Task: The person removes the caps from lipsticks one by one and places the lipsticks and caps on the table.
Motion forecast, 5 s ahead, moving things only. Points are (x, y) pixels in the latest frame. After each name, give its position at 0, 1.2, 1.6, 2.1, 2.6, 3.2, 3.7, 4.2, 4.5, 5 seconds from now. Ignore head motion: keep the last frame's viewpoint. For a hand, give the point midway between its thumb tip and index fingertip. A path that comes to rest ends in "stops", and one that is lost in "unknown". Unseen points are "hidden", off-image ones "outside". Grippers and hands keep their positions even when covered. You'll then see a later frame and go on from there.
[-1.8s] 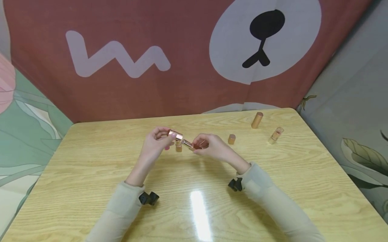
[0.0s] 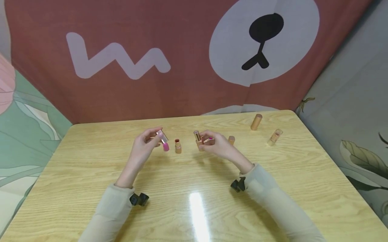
rose-gold lipstick cap: (162, 137) (151, 143) (150, 145) (148, 147) (147, 150) (144, 150) stops
rose-gold lipstick base: (199, 141) (204, 139) (209, 137) (216, 134) (225, 132) (235, 131) (241, 132) (242, 136) stops
left hand: (163, 132) (153, 140) (153, 143) (151, 145) (149, 147) (146, 147) stops
right hand: (200, 142) (205, 140) (210, 138) (218, 136) (226, 134) (237, 131) (243, 133) (243, 136) stops

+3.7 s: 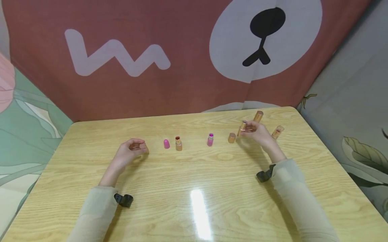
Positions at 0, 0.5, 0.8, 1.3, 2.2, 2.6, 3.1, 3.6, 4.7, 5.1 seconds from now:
right hand: (244, 130) (244, 134) (243, 135) (244, 135) (243, 136) (246, 132) (258, 122) (279, 114) (277, 134) (277, 133)

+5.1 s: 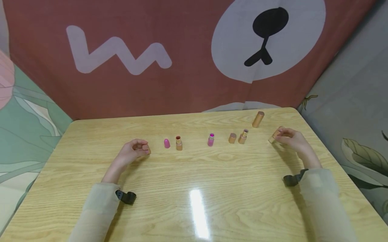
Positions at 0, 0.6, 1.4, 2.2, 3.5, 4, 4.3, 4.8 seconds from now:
gold lipstick with clear base: (275, 136) (271, 129) (262, 122) (229, 130) (201, 141) stops
clear peach lipstick cap: (280, 130) (276, 122) (266, 113) (226, 121) (194, 138) stops
left hand: (150, 147) (151, 146) (150, 134) (174, 132) (199, 140) (198, 138) stops
right hand: (278, 134) (275, 126) (264, 118) (230, 127) (204, 142) stops

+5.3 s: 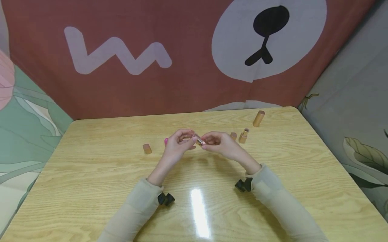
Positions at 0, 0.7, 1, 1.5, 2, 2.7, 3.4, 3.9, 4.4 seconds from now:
gold lipstick with clear base: (201, 142) (202, 141) (204, 142) (207, 141) (216, 135) (224, 130) (235, 127) (250, 122) (260, 121)
clear peach lipstick cap: (195, 136) (195, 135) (193, 134) (189, 134) (177, 133) (159, 135) (146, 137) (140, 138) (138, 140)
left hand: (196, 135) (198, 135) (192, 131) (187, 129) (177, 130) (161, 132) (148, 133) (141, 134) (139, 136)
right hand: (203, 143) (204, 142) (206, 143) (209, 143) (217, 136) (226, 133) (237, 128) (249, 124) (261, 120)

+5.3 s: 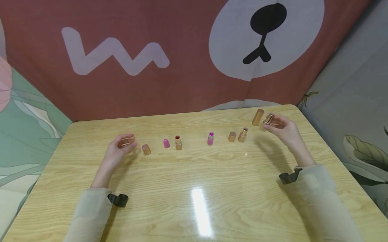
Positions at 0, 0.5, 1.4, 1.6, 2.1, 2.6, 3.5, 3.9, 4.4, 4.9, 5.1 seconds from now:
gold lipstick with clear base: (267, 121) (274, 123) (285, 126) (285, 127) (283, 129) (282, 131) stops
right hand: (267, 122) (274, 123) (284, 126) (284, 127) (282, 129) (282, 129) (282, 131) (283, 131) (282, 130) (287, 116) (286, 111)

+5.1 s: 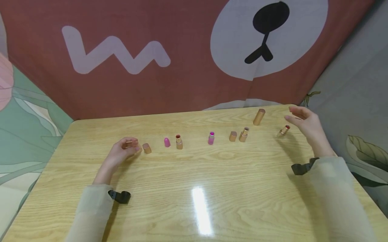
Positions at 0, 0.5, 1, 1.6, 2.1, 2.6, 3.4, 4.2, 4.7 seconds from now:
tall capped gold lipstick: (259, 117) (259, 117) (259, 117) (259, 117) (259, 118) (259, 118) (247, 113) (229, 127) (219, 134)
left hand: (140, 144) (140, 144) (140, 143) (137, 141) (135, 138) (133, 132) (159, 132) (183, 133) (194, 131)
right hand: (288, 110) (274, 108) (269, 109) (265, 110) (264, 113) (264, 112) (248, 107) (229, 116) (217, 127)

